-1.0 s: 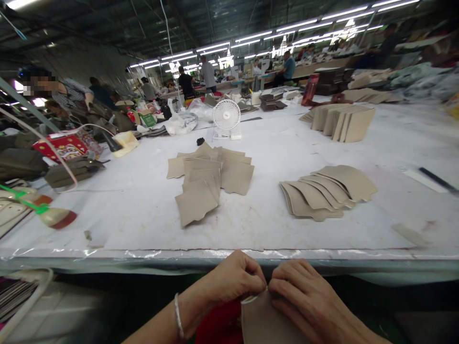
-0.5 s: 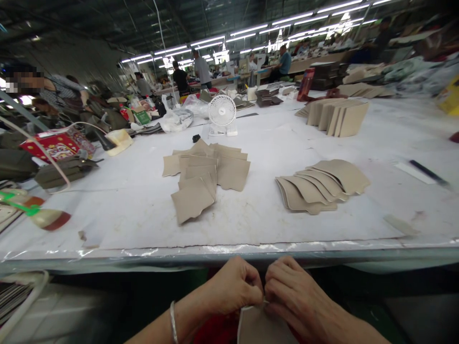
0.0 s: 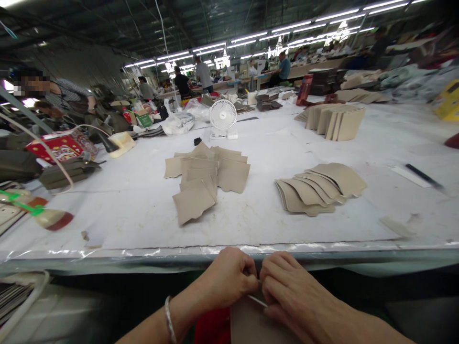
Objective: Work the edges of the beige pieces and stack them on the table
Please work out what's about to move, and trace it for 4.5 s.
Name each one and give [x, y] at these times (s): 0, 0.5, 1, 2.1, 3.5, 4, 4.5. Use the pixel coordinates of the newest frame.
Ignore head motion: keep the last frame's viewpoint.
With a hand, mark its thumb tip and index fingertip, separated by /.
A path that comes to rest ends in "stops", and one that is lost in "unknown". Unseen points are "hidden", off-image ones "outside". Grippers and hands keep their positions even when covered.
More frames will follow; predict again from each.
beige flat panel piece: [255, 325] [267, 341] outside outside hidden hidden [347, 177]
beige flat panel piece: [194, 203] [194, 203] [194, 203] [194, 203] [194, 202] [220, 226] [266, 269]
left hand: [246, 279]/[249, 285] [259, 303]/[257, 328] [254, 331]/[258, 339] [260, 329]/[265, 337] [204, 222]/[200, 202] unknown
right hand: [271, 309]/[270, 313] [285, 322]/[279, 330] [278, 315]/[278, 335] [288, 317]/[307, 336] unknown

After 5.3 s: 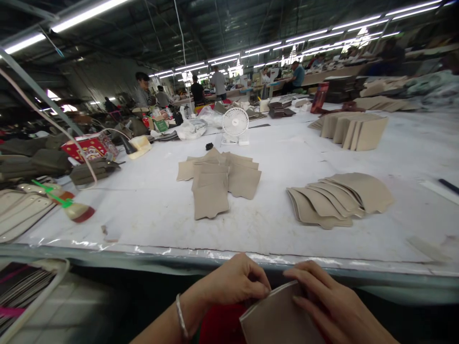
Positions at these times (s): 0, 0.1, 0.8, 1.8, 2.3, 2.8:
beige flat panel piece: [278, 319] [275, 323] [272, 335] outside outside outside
left hand: [265, 296]/[272, 302] [269, 295]/[272, 301] [266, 300]/[270, 304] [264, 340]/outside [270, 340]/outside [280, 341]/outside
right hand: [300, 294]/[288, 293] [297, 301]/[279, 295] [288, 313]/[283, 319] [291, 332]/outside [291, 331]/outside [286, 341]/outside

